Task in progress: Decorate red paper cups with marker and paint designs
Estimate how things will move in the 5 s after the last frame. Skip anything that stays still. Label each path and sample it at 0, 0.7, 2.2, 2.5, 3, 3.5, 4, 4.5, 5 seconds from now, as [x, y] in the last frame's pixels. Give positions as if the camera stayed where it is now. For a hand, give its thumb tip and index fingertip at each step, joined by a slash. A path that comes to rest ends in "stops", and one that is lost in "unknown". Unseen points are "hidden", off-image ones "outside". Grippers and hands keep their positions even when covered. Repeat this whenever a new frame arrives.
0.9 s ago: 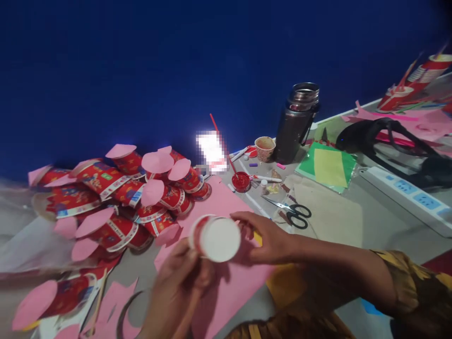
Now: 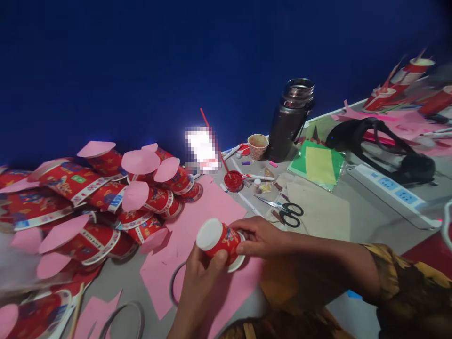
red patterned paper cup: [222, 244] [209, 243] [213, 243] stops
white marker with blue end: [249, 204] [249, 204] [249, 240] [248, 248] [248, 251] [247, 251] [249, 257] [247, 251] [248, 257]
left hand: [227, 244]/[216, 230] [195, 238]/[211, 225] [200, 231]/[213, 228] [201, 233]/[215, 229] stops
right hand: [228, 254]/[224, 238] [264, 182]/[260, 175] [244, 247]/[239, 241] [243, 254]/[237, 254] [242, 256]/[233, 256] [241, 255]/[232, 259] [243, 258]/[237, 265] [239, 256]/[235, 259] [242, 260]/[236, 266]

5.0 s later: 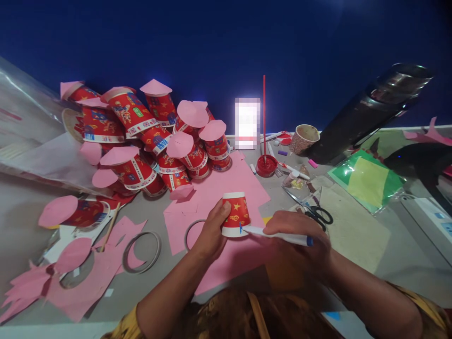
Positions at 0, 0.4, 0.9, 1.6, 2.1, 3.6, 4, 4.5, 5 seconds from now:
white marker with blue end: [278, 235] [280, 237] [278, 238] [280, 239] [281, 237] [285, 238] [285, 237] [291, 243] [291, 242]
right hand: [270, 236]/[264, 239] [271, 241]/[265, 241] [268, 240]/[263, 241] [268, 240]/[263, 241] [271, 239]/[264, 239] [273, 239]/[269, 238] [276, 242]/[270, 237] [283, 246]/[274, 244] [282, 243]/[275, 245]

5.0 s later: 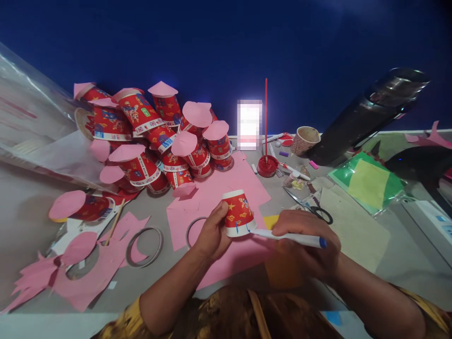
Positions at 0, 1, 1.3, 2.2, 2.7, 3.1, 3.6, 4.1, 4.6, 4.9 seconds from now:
left hand: [229, 201]/[240, 199] [234, 206]/[243, 202] [235, 207]/[244, 204] [235, 206]/[244, 203] [237, 208]/[244, 202] [238, 207]/[245, 202] [238, 208]/[244, 203] [237, 207]/[246, 205] stops

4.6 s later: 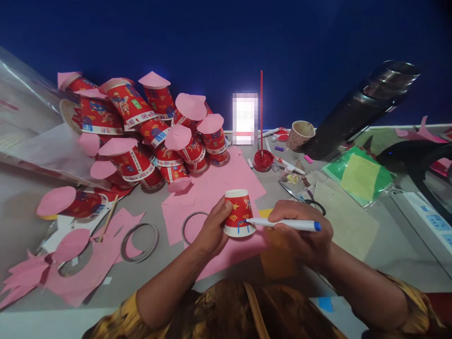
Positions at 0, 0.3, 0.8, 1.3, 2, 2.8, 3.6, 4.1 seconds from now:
white marker with blue end: [284, 223] [286, 222] [284, 223] [285, 223] [279, 227] [277, 230] stops
right hand: [275, 221]/[268, 228] [275, 221]/[270, 228] [274, 221]/[270, 228] [274, 222]/[269, 227] [272, 230]/[265, 232] stops

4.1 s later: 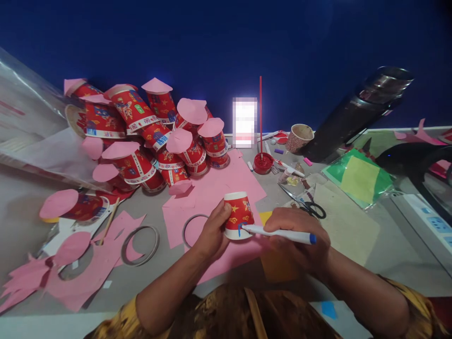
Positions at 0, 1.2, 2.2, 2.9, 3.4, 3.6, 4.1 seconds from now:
white marker with blue end: [280, 234] [291, 227] [288, 228] stops
right hand: [270, 233]/[264, 236] [280, 224]/[273, 231] stops

